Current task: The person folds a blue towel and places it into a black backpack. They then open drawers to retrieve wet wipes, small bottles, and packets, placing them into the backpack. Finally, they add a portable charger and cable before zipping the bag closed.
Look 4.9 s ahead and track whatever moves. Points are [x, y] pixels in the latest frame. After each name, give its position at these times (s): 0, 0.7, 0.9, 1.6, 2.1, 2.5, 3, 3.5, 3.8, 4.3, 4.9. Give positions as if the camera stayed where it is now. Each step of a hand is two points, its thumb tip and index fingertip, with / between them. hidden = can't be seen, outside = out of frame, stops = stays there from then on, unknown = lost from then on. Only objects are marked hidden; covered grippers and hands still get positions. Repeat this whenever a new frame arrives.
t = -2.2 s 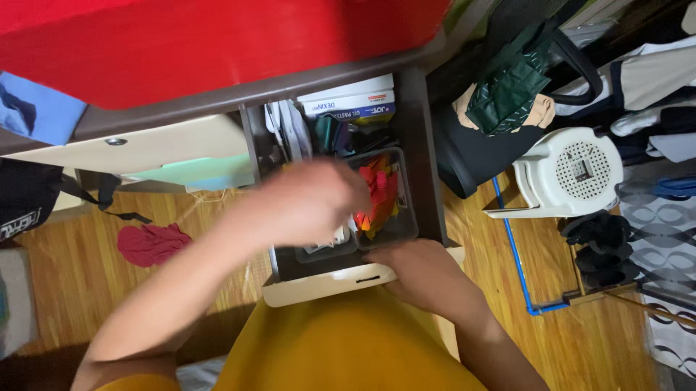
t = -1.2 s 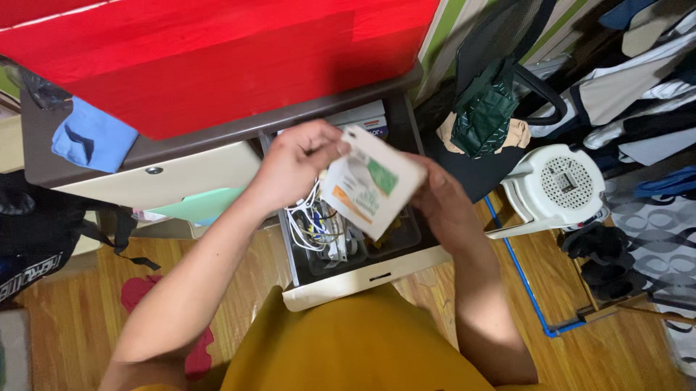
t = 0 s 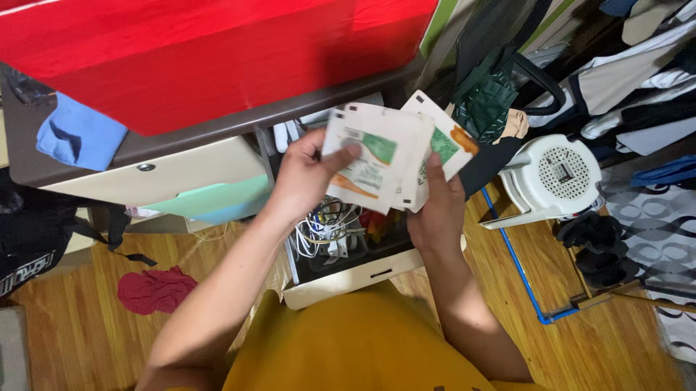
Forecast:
white gauze pad packets: [370, 157] [373, 164] [339, 125] [342, 230] [306, 233] [290, 232] [284, 234] [294, 240] [314, 225] [368, 188] [428, 168]
white gauze pad packets: [437, 139] [416, 148] [400, 163] [432, 162] [422, 191] [395, 190] [341, 209] [349, 229] [358, 225] [359, 241] [359, 241]
left hand: [354, 147]/[356, 135] [355, 139]/[348, 124] [320, 108]/[328, 92] [341, 217]/[375, 203] [325, 225]/[345, 225] [319, 228]/[325, 226] [310, 218]/[323, 212] [298, 224]/[342, 185] [298, 213]/[324, 179] [347, 192]/[335, 155] [383, 280]/[394, 261]
right hand: [432, 159]/[427, 143] [431, 157]/[404, 141] [420, 156]/[402, 145] [447, 172]/[460, 133] [444, 192]/[464, 141] [409, 200]/[434, 134] [342, 215]/[339, 165] [354, 226]/[362, 170] [352, 209]/[353, 202] [384, 192]/[380, 178] [445, 169]/[450, 128]

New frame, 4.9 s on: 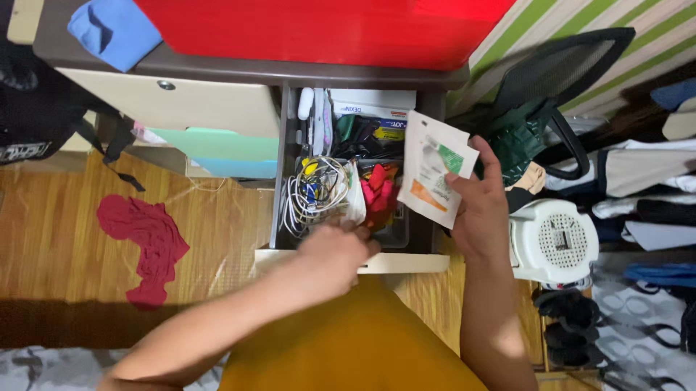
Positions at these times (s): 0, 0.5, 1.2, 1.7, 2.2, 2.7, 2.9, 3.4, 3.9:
brown plastic drawer with cream front: [357, 185] [357, 185] [357, 185] [357, 185] [367, 195] [362, 184] [366, 153] [356, 113] [352, 108]
white gauze pad packets: [437, 169] [419, 190] [393, 189] [359, 191] [389, 182] [457, 151] [467, 153] [378, 178] [256, 150]
small white earbud case: [306, 103] [304, 107] [300, 115] [353, 175] [406, 182] [477, 170] [490, 170] [410, 177] [305, 169]
left hand: [351, 260]/[369, 247] [309, 118]/[303, 100] [294, 133]/[294, 109] [343, 192]/[350, 169] [380, 260]/[392, 241] [371, 263]/[386, 240] [363, 206]/[374, 192] [351, 119]/[350, 110] [247, 147]/[252, 133]
right hand: [453, 175]/[475, 137] [434, 192]/[433, 165] [408, 192]/[402, 173] [376, 180]/[366, 172] [425, 181]/[412, 169] [500, 150]/[471, 151] [519, 146]/[483, 145] [395, 173]/[406, 148] [278, 167]/[309, 107]

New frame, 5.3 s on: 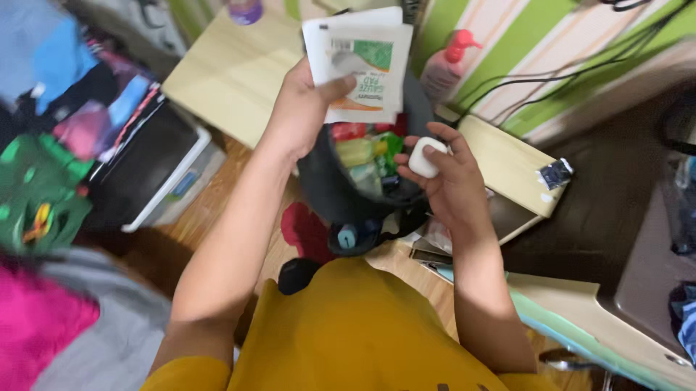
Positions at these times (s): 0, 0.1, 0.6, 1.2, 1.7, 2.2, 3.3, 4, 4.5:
white gauze pad packets: [359, 67] [370, 42] [380, 60] [361, 48] [356, 45] [354, 50] [372, 69] [350, 99] [360, 83]
small white earbud case: [427, 156] [426, 143] [453, 73] [390, 58] [366, 50] [338, 59] hidden hidden hidden
left hand: [352, 85]/[354, 62] [359, 57]/[365, 35] [369, 56]/[381, 59] [347, 53]/[363, 52] [303, 44]/[317, 36] [302, 22]/[311, 23] [313, 12]/[322, 15] stops
right hand: [431, 151]/[432, 131] [429, 140]/[429, 122] [412, 90]/[433, 74] [391, 62]/[412, 52] [362, 57]/[379, 59] [359, 34]/[383, 30] [333, 57]/[346, 38] [343, 53]/[353, 39] [329, 56]/[339, 38]

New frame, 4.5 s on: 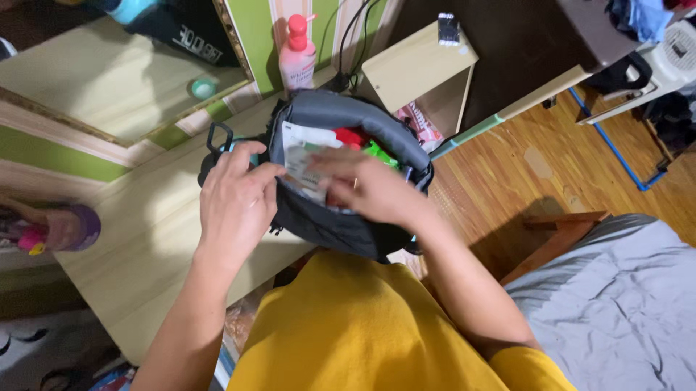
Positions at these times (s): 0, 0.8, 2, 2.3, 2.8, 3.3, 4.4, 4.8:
white gauze pad packets: [309, 157] [313, 139] hidden hidden hidden hidden hidden hidden
light wooden drawer: hidden hidden [322, 250] [339, 258] [338, 254] [345, 269] stops
long gray strip: hidden hidden hidden [378, 310] [378, 310] [378, 310] [368, 274] [356, 273]
left hand: [273, 178]/[283, 168] [341, 263]/[343, 258] [331, 246]/[331, 242] [349, 261]/[349, 258] [350, 264]/[349, 261] [365, 277]/[364, 275] [342, 254]/[338, 247] [344, 257]/[340, 252]
right hand: [331, 187]/[315, 167] [477, 132]/[474, 128] [353, 230]/[349, 223] [363, 238]/[356, 236] [366, 243]/[359, 238] [409, 237]/[416, 225] [335, 203]/[335, 191] [336, 200]/[338, 195]

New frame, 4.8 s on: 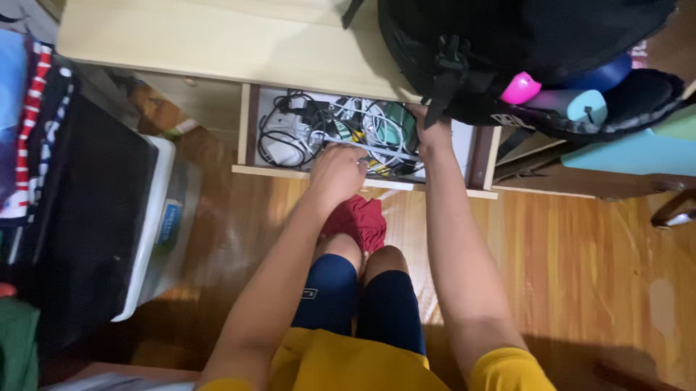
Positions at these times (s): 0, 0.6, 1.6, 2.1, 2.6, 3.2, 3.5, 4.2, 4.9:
teal portable charger: [394, 127] [517, 161] [476, 218] [482, 237] [459, 263] [467, 325] [482, 325] [490, 294] [468, 288]
long gray strip: [375, 150] [378, 103] [382, 166] stops
short light gray cable: hidden hidden hidden hidden hidden [407, 164] [427, 175] [445, 185] [422, 161]
left hand: [363, 163]/[363, 155] [358, 134]/[363, 112] [359, 119]/[363, 115] [361, 116]/[379, 104] [356, 131]/[356, 131] [388, 141]/[393, 141] [377, 123]/[377, 126] [363, 134]/[365, 134] [371, 124]/[367, 114]
right hand: [410, 107]/[416, 108] [540, 168]/[538, 151] [451, 164]/[417, 156] [460, 172]/[421, 162] [444, 167]/[415, 148] [426, 148]/[414, 142] [445, 163]/[435, 149] [468, 176]/[460, 175] [444, 152]/[436, 141]

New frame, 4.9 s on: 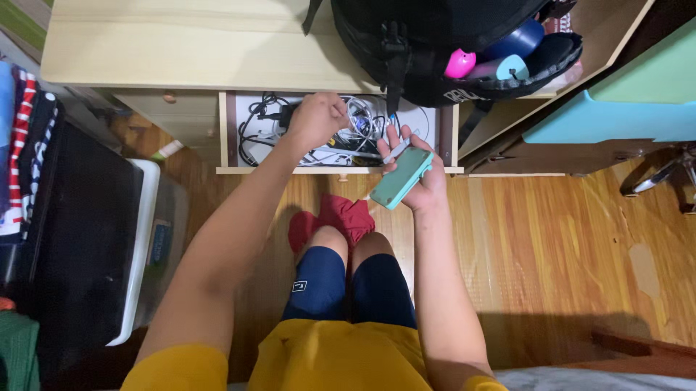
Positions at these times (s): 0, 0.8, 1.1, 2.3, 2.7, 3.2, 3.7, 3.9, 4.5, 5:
teal portable charger: [401, 177] [386, 178] [380, 184] [399, 173] [367, 184] [382, 199] [371, 202] [352, 199] [354, 175] [391, 188]
short light gray cable: [397, 150] [380, 152] [375, 142] [390, 150] hidden hidden hidden hidden hidden hidden
white charging cable: hidden hidden [355, 111] [353, 112] [342, 112] [344, 129] [342, 111] [337, 120] [308, 88] [267, 136]
left hand: [347, 123]/[342, 114] [329, 130]/[322, 122] [376, 152]/[367, 146] [347, 120]/[343, 117] [349, 125]/[347, 123] [345, 133]/[336, 123] [334, 121]/[331, 116] [332, 117]/[333, 117] [322, 95]/[325, 91] [257, 138]/[266, 135]
right hand: [415, 138]/[406, 130] [398, 138]/[386, 130] [392, 140]/[375, 134] [401, 130]/[392, 131] [369, 142]/[357, 142] [383, 158]/[368, 156] [368, 162]/[356, 160] [344, 152]/[336, 154] [350, 132]/[348, 135] [382, 143]/[384, 151]

